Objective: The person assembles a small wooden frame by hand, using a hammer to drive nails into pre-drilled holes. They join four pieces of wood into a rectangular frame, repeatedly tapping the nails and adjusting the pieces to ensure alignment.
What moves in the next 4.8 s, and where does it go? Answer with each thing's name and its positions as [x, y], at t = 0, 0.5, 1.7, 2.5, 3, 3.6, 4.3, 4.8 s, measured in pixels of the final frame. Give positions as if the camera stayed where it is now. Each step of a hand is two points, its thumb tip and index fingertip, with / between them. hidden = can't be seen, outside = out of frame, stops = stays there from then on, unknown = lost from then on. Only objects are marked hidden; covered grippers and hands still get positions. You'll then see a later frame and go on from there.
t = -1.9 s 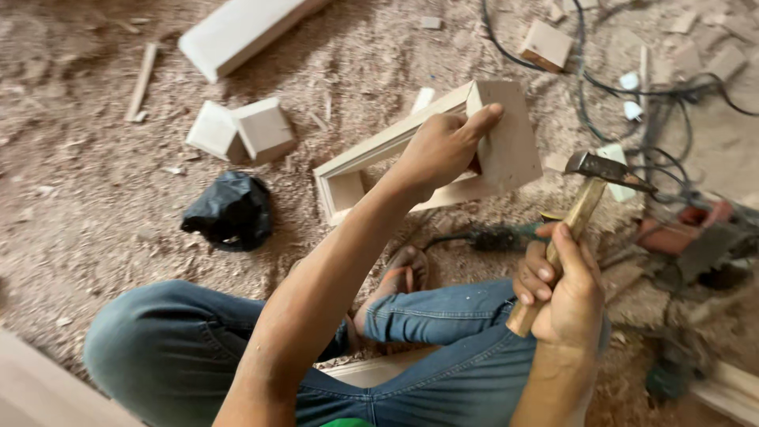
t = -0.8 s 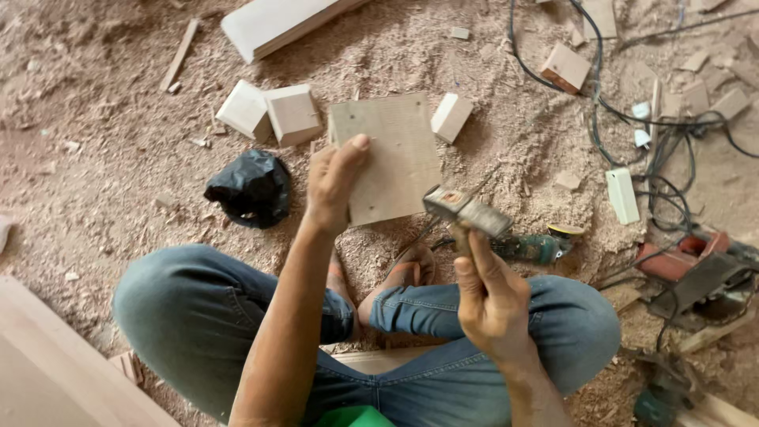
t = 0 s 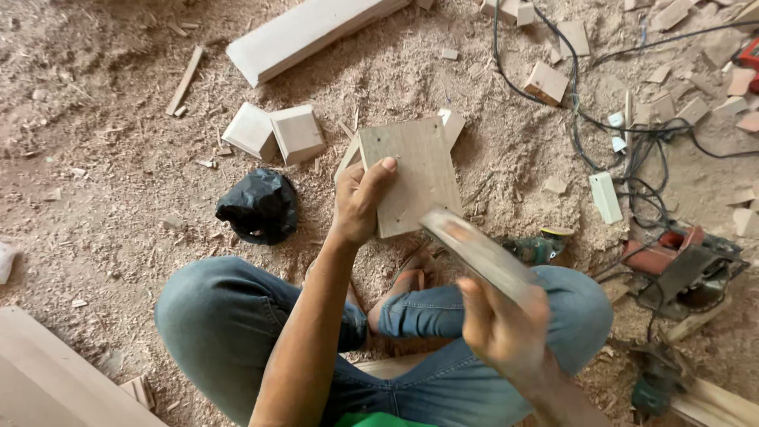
rectangular wooden frame: [406, 176] [404, 173] [439, 155] [446, 240] [467, 257] [337, 235] [348, 223] [348, 223]
hammer with wooden handle: [489, 273] [474, 231] [549, 192] [598, 244] [614, 239] [604, 262] [532, 245] [509, 236]
left hand: [385, 166]/[396, 180] [383, 159]/[397, 170] [457, 198]/[447, 177] [335, 93]/[380, 131] [357, 107]/[397, 138] [352, 127]/[334, 128] [324, 182]/[321, 190] [258, 205]/[257, 208]
right hand: [453, 278]/[453, 249] [463, 260]/[477, 224] [531, 211]/[566, 172] [589, 263]/[604, 211] [607, 261]/[626, 207] [594, 282]/[612, 234] [524, 257]/[538, 228] [499, 248]/[515, 221]

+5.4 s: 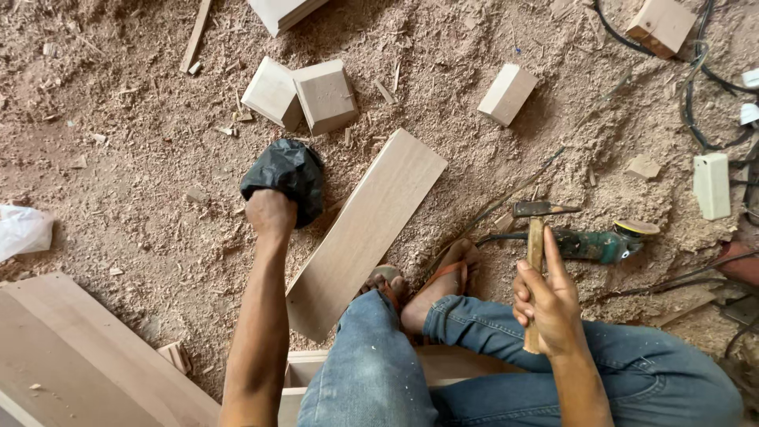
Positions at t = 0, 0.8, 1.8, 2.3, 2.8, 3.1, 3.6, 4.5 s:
rectangular wooden frame: [364, 232] [364, 232] [381, 229] [378, 228] [372, 230] [370, 229] [378, 226] [379, 223]
hammer with wooden handle: [536, 251] [462, 234] [484, 219] [462, 171] [433, 166] [433, 165] [464, 148] [436, 157]
small metal nails: hidden [375, 218] [406, 136] [411, 135] hidden hidden hidden hidden
left hand: [279, 191]/[278, 201] [364, 219]/[363, 220] [406, 141]/[408, 138] [406, 144]/[410, 136] [405, 146]/[409, 134] [399, 147]/[407, 137] [368, 144]/[369, 110] [368, 135]/[366, 110]
right hand: [523, 266]/[547, 227] [442, 259]/[437, 248] [468, 240]/[466, 234] [456, 197]/[466, 166] [438, 195]/[450, 159] [439, 188]/[451, 153] [458, 178]/[470, 145] [436, 190]/[447, 155]

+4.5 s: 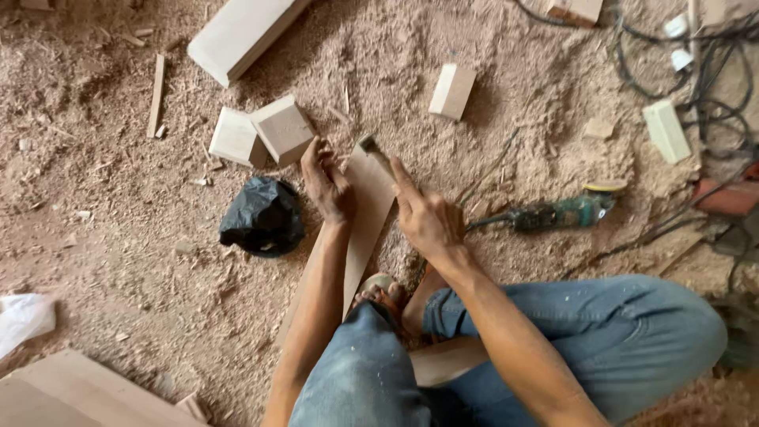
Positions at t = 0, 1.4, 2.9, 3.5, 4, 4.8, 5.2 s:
rectangular wooden frame: [350, 240] [354, 255] [340, 244] [341, 246] [347, 256] [349, 254] [338, 253]
hammer with wooden handle: [387, 166] [468, 219] [467, 224] [416, 181] [408, 186] [473, 254] [469, 256]
left hand: [324, 160]/[314, 138] [384, 160]/[382, 161] [347, 166]/[343, 138] [346, 165]/[345, 138] [361, 181]/[352, 154] [311, 302]/[294, 236] [295, 291]/[292, 236]
right hand: [396, 196]/[395, 162] [466, 249]/[471, 217] [444, 216]/[440, 198] [417, 202]/[427, 172] [414, 211]/[422, 177] [468, 277]/[467, 243] [463, 279]/[464, 242]

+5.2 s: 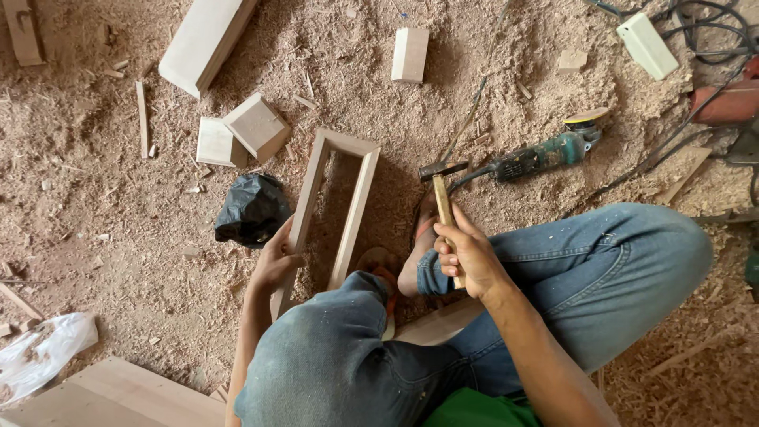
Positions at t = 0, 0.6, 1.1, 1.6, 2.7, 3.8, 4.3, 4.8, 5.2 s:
rectangular wooden frame: [326, 223] [321, 226] [317, 234] [322, 228] [322, 228] [312, 237] [314, 238] [323, 239] [327, 242]
hammer with wooden handle: [444, 205] [435, 205] [425, 205] [423, 205] [415, 214] [383, 180] [370, 175] [394, 169] [407, 188]
left hand: [298, 266]/[291, 218] [351, 251]/[337, 231] [299, 239]/[300, 252] [257, 212]/[261, 213] [337, 163]/[338, 154] [357, 163]/[353, 158] [355, 165]/[351, 157] [332, 178]/[314, 132] [332, 179]/[316, 134]
right hand: [437, 226]/[441, 194] [429, 227]/[431, 197] [421, 225]/[423, 201] [417, 230]/[424, 195] [411, 243]/[420, 207] [378, 197]/[382, 164] [381, 198]/[378, 169] [397, 192]/[398, 168] [391, 188]/[387, 160]

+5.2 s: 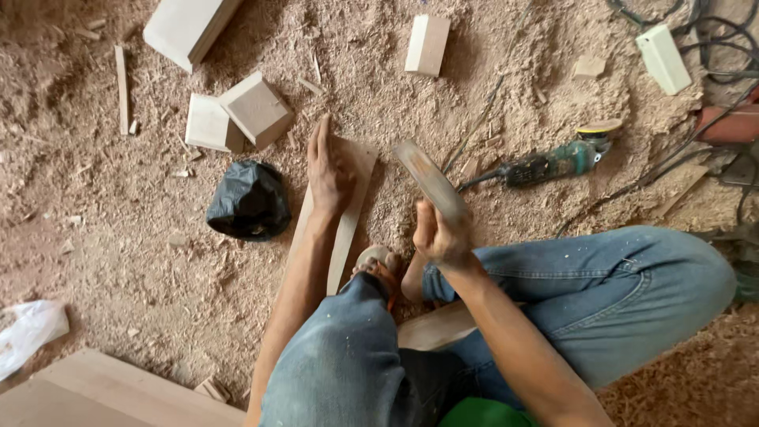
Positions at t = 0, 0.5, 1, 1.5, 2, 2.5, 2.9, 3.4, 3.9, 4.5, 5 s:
rectangular wooden frame: [327, 235] [331, 237] [331, 230] [331, 230] [331, 230] [331, 230] [340, 221] [339, 233] [338, 221] [341, 227] [335, 227]
hammer with wooden handle: [433, 190] [387, 174] [390, 169] [393, 165] [396, 165] [400, 163] [399, 163] [434, 145] [422, 151] [416, 156] [364, 150]
left hand: [335, 167]/[324, 118] [338, 164]/[322, 117] [299, 180]/[293, 168] [242, 202]/[249, 216] [237, 214]/[238, 212] [310, 181]/[304, 178] [318, 136]/[319, 133] [301, 191]/[302, 186] [314, 137]/[312, 138] [338, 137]/[335, 133] [338, 143]/[335, 138]
right hand: [414, 187]/[416, 159] [398, 191]/[399, 156] [405, 192]/[401, 153] [403, 190]/[403, 150] [406, 189]/[408, 150] [407, 186]/[410, 145] [408, 186]/[412, 147] [421, 169]/[418, 167] [413, 175]/[413, 167] [409, 182]/[413, 183] [373, 177]/[371, 135]

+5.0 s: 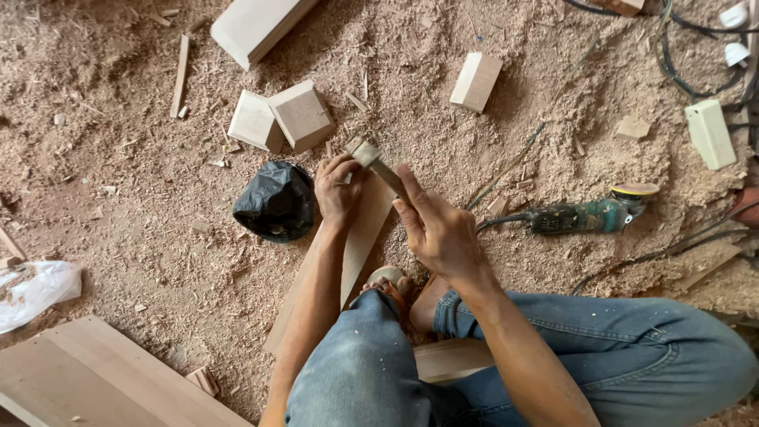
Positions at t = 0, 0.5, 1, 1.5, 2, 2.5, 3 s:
rectangular wooden frame: [344, 247] [340, 253] [328, 262] [329, 263] [327, 260] [322, 236] [305, 230]
hammer with wooden handle: [391, 180] [381, 182] [371, 175] [396, 200] [383, 177] [465, 238] [475, 236]
left hand: [363, 167]/[361, 162] [364, 169]/[364, 160] [325, 178]/[310, 154] [315, 171]/[309, 153] [327, 182]/[322, 171] [316, 266]/[290, 207] [290, 276]/[289, 209]
right hand: [395, 207]/[401, 168] [395, 202]/[389, 166] [384, 212]/[376, 178] [387, 212]/[381, 180] [389, 207]/[391, 174] [460, 266]/[470, 232] [469, 263]/[478, 225]

